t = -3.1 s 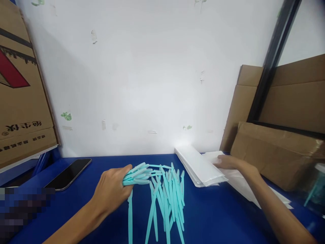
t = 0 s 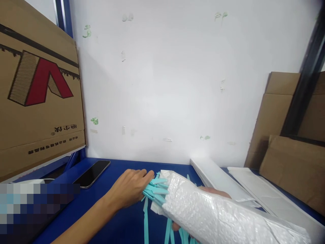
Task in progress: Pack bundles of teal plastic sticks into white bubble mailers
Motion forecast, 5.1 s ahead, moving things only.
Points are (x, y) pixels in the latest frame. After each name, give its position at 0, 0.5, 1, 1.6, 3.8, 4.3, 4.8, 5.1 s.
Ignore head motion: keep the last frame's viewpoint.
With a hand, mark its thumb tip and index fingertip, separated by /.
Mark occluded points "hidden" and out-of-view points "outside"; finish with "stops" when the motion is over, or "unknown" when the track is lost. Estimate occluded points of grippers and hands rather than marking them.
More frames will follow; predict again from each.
bundle of teal plastic sticks: (152, 188) (152, 189) (150, 187) (152, 182) (154, 197) (158, 190) (158, 185) (167, 169)
white bubble mailer: (223, 218) (221, 218) (221, 218) (215, 215) (197, 226) (201, 227) (201, 222) (203, 213)
left hand: (140, 182)/(146, 183) (141, 182)/(145, 181) (142, 175)/(142, 179) (140, 181)/(145, 177) (147, 188)/(149, 182) (146, 184)/(159, 176) (152, 181)/(159, 177) (147, 175)/(154, 159)
right hand: (195, 186)/(172, 215) (197, 191)/(173, 222) (191, 186)/(188, 243) (196, 185)/(185, 229) (189, 206)/(172, 235) (192, 201)/(166, 221) (192, 198)/(172, 225) (200, 186)/(174, 201)

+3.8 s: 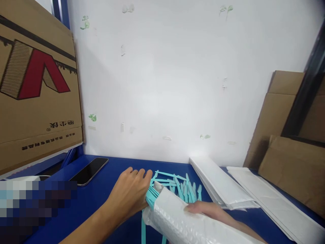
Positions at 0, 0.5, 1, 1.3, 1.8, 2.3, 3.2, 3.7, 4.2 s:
bundle of teal plastic sticks: (152, 196) (157, 189) (156, 184) (166, 168) hidden hidden hidden hidden hidden
white bubble mailer: (196, 227) (200, 228) (201, 224) (203, 214) (222, 200) (183, 210) (176, 218) (172, 223) (173, 225)
left hand: (145, 187)/(147, 181) (144, 183)/(157, 175) (150, 180)/(157, 175) (145, 173)/(153, 157) (155, 183)/(160, 176) (172, 196)/(176, 186) (173, 191)/(171, 182) (162, 183)/(162, 179) (161, 186)/(162, 193)
right hand: (188, 206)/(170, 236) (191, 202)/(164, 221) (192, 198)/(170, 226) (200, 187)/(173, 201) (220, 177)/(189, 178) (189, 202)/(168, 200) (193, 179)/(184, 170) (194, 188)/(182, 186) (203, 179)/(183, 188)

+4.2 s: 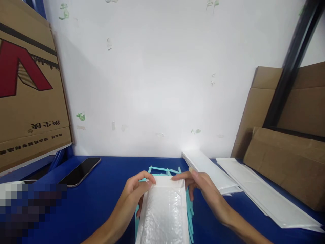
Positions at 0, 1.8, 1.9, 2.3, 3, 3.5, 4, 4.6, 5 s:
white bubble mailer: (164, 214) (218, 161) (211, 162) (203, 155) (188, 190) (187, 189) (187, 177) (179, 174) (179, 174)
loose pile of teal plastic sticks: (188, 207) (172, 204) (167, 204) (145, 204) (144, 206) (143, 206) (145, 203) (146, 201) (146, 201)
left hand: (152, 180)/(154, 186) (192, 185)/(187, 173) (187, 185)/(183, 173) (166, 181)/(165, 171) (165, 182)/(164, 172) (164, 182)/(164, 172) (162, 166)/(166, 164) (131, 170)/(134, 169) (137, 174)/(136, 169)
right hand: (191, 170)/(173, 180) (201, 124)/(201, 129) (197, 127)/(198, 131) (203, 122)/(203, 124) (163, 161)/(164, 157) (164, 170)/(167, 164) (173, 159)/(171, 159) (203, 153)/(201, 153) (189, 167)/(184, 166)

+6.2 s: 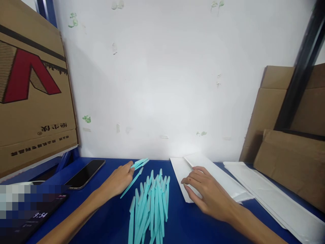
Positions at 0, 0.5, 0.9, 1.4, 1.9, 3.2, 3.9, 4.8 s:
bundle of teal plastic sticks: (135, 166) (135, 177) (132, 172) (133, 179) (133, 179) hidden (130, 174) (132, 180)
left hand: (134, 167)/(134, 171) (134, 183)/(130, 188) (131, 178)/(131, 179) (139, 197)/(136, 180) (141, 190)/(132, 179) unknown
right hand: (188, 186)/(181, 187) (186, 191)/(180, 190) (186, 193)/(180, 192) (184, 195)/(178, 194) (184, 197)/(178, 196) (183, 199)/(177, 198) (183, 201)/(177, 200) (184, 201)/(178, 202)

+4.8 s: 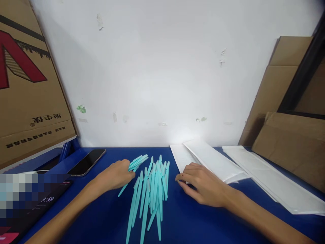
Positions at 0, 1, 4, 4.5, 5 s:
bundle of teal plastic sticks: (132, 166) (138, 174) hidden (145, 168) (160, 183)
left hand: (135, 173)/(128, 175) (148, 183)/(133, 186) unknown
right hand: (182, 183)/(176, 183) (182, 184)/(177, 184) (182, 183)/(176, 183) (181, 179)/(175, 161) (173, 181)/(170, 184)

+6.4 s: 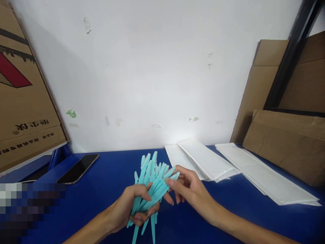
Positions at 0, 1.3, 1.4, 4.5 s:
bundle of teal plastic sticks: (151, 188) (162, 202) (161, 202) (141, 174)
left hand: (150, 197)/(154, 204) (177, 219)/(167, 218) (175, 217)/(165, 220) (136, 163)/(133, 170)
right hand: (166, 182)/(171, 187) (172, 195)/(166, 176) (170, 195)/(165, 177) unknown

